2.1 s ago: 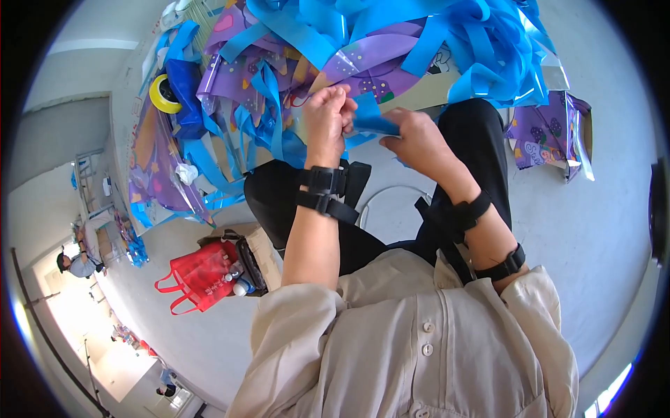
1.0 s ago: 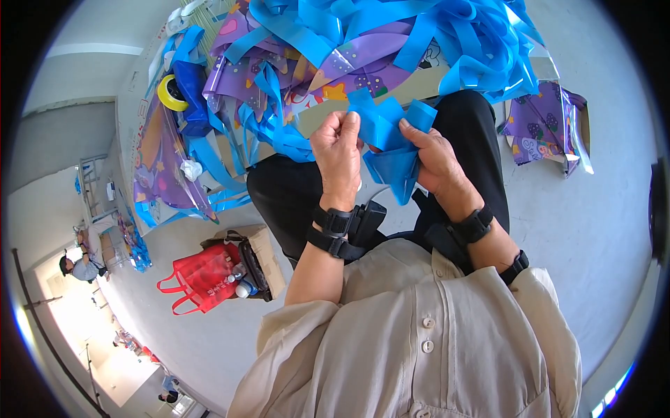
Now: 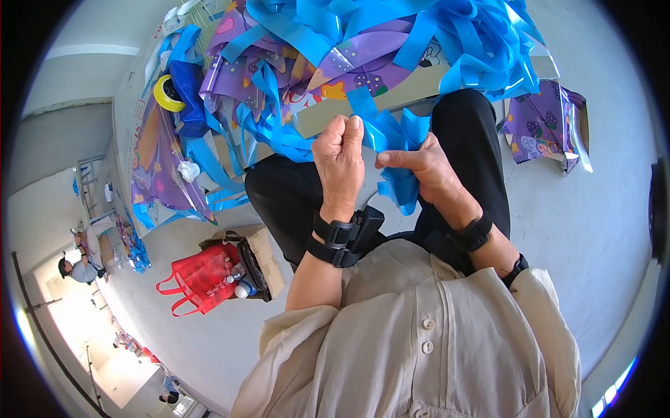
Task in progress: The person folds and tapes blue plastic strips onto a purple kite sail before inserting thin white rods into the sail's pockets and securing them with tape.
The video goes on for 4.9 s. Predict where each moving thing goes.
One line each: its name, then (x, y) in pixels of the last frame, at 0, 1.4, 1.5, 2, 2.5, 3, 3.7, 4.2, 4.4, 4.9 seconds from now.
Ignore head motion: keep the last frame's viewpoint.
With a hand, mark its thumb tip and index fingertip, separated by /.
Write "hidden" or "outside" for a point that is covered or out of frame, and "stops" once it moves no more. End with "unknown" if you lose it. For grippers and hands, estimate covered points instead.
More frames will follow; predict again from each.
folded blue plastic strip: (396, 141) (391, 143) (391, 143) (399, 134) (401, 131) (403, 128) (406, 125) stops
left hand: (357, 118)/(359, 138) (359, 118)/(360, 139) (364, 120)/(365, 136) (372, 119)/(362, 150) (374, 124)/(375, 137) (381, 126)/(377, 136) (386, 131)/(373, 146) (380, 123)/(370, 137) (383, 122)/(369, 144) (381, 125)/(378, 140)
right hand: (380, 155)/(382, 144) (394, 131)/(393, 140) (398, 127)/(390, 133) (383, 141)/(385, 135) (385, 140)/(393, 134) (386, 140)/(393, 134) (389, 131)/(395, 128) stops

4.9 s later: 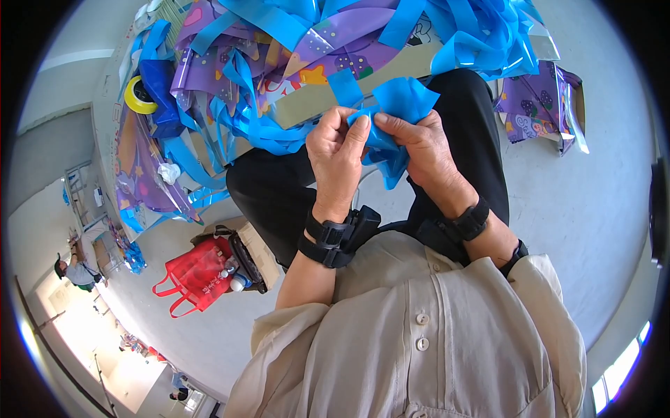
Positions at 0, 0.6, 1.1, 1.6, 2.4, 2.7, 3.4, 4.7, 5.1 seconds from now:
folded blue plastic strip: (396, 109) (398, 110) (418, 113) (399, 80) (401, 83) (402, 78) (399, 71) (391, 70) (396, 66)
left hand: (366, 114)/(363, 130) (377, 121)/(354, 142) (344, 162)/(335, 158) (382, 97)/(370, 96) (374, 78)/(371, 86) (377, 73)/(370, 83) (375, 71)/(368, 83) (374, 75)/(369, 84) (365, 105)/(366, 77)
right hand: (376, 118)/(379, 115) (380, 114)/(390, 114) (418, 82)/(421, 82) (380, 85)/(388, 80) (404, 71)/(403, 75) (401, 69)/(395, 71) (394, 70)/(387, 67) stops

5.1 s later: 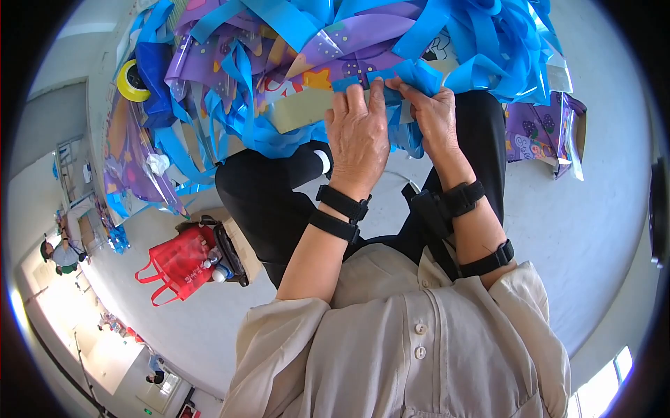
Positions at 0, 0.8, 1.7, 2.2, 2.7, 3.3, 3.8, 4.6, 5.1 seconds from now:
folded blue plastic strip: (408, 82) (411, 101) (387, 109) (382, 109) (372, 127) (373, 127) (377, 123) (379, 111) (377, 112)
left hand: (370, 119)/(375, 89) (380, 116)/(377, 83) (386, 116)/(381, 85) (368, 113)/(364, 82) (134, 118)/(134, 119) (135, 120)/(134, 127) (175, 126)/(175, 131) (376, 67)/(373, 68) (383, 61)/(380, 64)
right hand: (401, 84)/(395, 80) (395, 106)/(398, 107) (398, 117)/(388, 93) (403, 123)/(393, 96) (407, 122)/(391, 92) (408, 120)/(392, 92) (406, 123)/(392, 95) (404, 128)/(397, 98) (404, 129)/(398, 107)

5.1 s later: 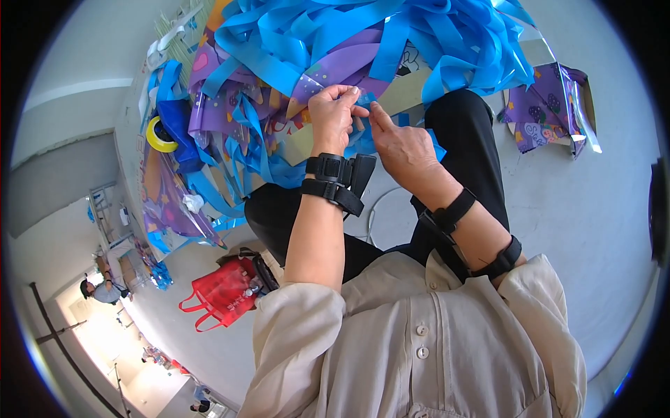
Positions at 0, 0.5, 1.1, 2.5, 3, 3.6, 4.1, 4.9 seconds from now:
folded blue plastic strip: (364, 134) (367, 135) (364, 123) (123, 256) (114, 121) hidden hidden hidden
bunch of blue plastic streamers: (387, 29) (387, 29) (387, 29) (387, 29) (387, 29) (387, 29) (371, 28) (363, 65)
left hand: (358, 88)/(358, 91) (364, 94)/(362, 97) (351, 88)/(333, 96) (121, 270)/(129, 275) (115, 132)/(106, 134) (223, 76)/(224, 75) (312, 91)/(300, 90) (263, 1)/outside
right hand: (391, 144)/(382, 125) (391, 140)/(386, 123) (392, 144)/(381, 123) (291, 182)/(287, 192) (332, 164)/(329, 171) (385, 127)/(385, 130) (386, 71)/(371, 54) outside

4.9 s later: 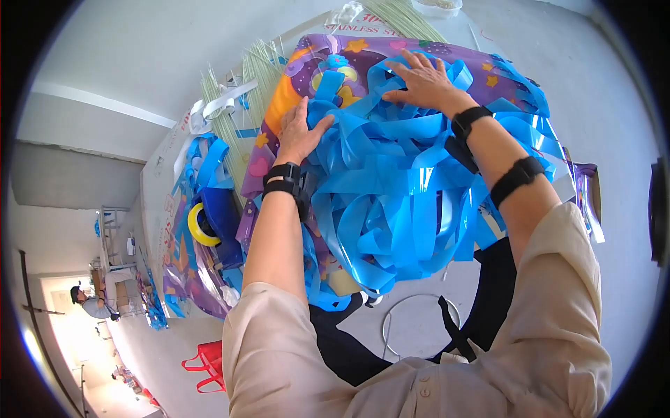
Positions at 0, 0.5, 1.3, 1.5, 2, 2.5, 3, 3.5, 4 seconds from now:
stack of purple cartoon kite sails: (351, 104) (351, 104) (351, 104) (372, 128) (374, 134) (373, 135) (361, 138) (371, 163) (215, 377)
bunch of blue plastic streamers: (403, 183) (435, 219) (420, 246) (420, 246) (420, 246) (420, 246) (426, 250) (469, 259) (395, 333)
left hand: (331, 118)/(306, 100) (391, 262)/(381, 229) (292, 211)/(279, 196) (270, 154)/(251, 148) (295, 172)/(289, 163) (294, 172)/(287, 168) (336, 150)/(320, 137) (428, 220)/(413, 203) outside
right hand: (385, 97)/(391, 67) (444, 232)/(439, 209) (493, 212)/(493, 197) (482, 97)/(490, 71) (468, 83)/(463, 47) (470, 76)/(468, 67) (448, 153)/(449, 140) (407, 294)/(418, 243) (439, 348)/(411, 316)

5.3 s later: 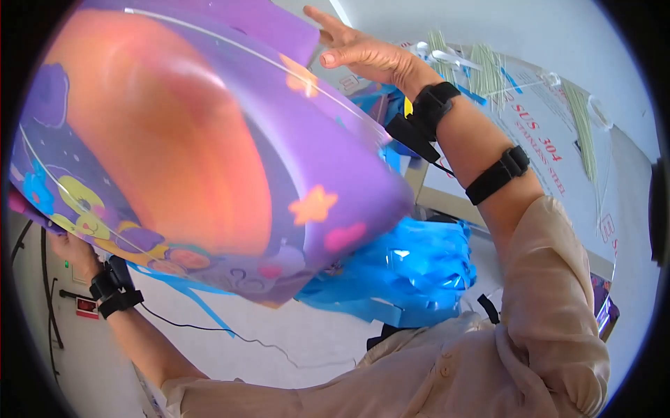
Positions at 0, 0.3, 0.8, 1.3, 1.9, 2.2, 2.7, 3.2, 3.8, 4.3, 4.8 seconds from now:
stack of purple cartoon kite sails: (199, 157) (199, 159) (170, 168) (198, 165) (159, 187) (178, 161) (208, 104) (241, 123) (319, 101) (354, 124) (367, 132)
bunch of blue plastic streamers: (393, 272) (407, 262) (344, 285) (323, 228) (303, 258) (296, 257) (306, 217) (330, 243) (344, 188) (362, 183) (369, 189)
crumpled white tissue: (380, 167) (380, 167) (380, 167) (380, 167) (380, 167) (380, 167) (377, 164) (449, 181) (456, 202) (453, 191) (477, 176)
left hand: (67, 215)/(61, 207) (81, 191)/(74, 182) (67, 189)/(58, 183) (55, 193)/(48, 195) (46, 203)/(41, 214) (72, 158)/(63, 164) (118, 115)/(106, 112) (107, 134)/(96, 125) (235, 77)/(235, 71) (311, 91)/(308, 86) (354, 114)/(333, 100)
right hand: (311, 71)/(306, 18) (291, 136)/(251, 132) (230, 213)/(221, 202) (305, 149)/(310, 133) (364, 222)/(362, 208) (378, 175)/(379, 153) (382, 168)/(380, 163) (454, 195)/(432, 178) (457, 215)/(452, 199) (454, 200)/(452, 183) (479, 185)/(478, 167)

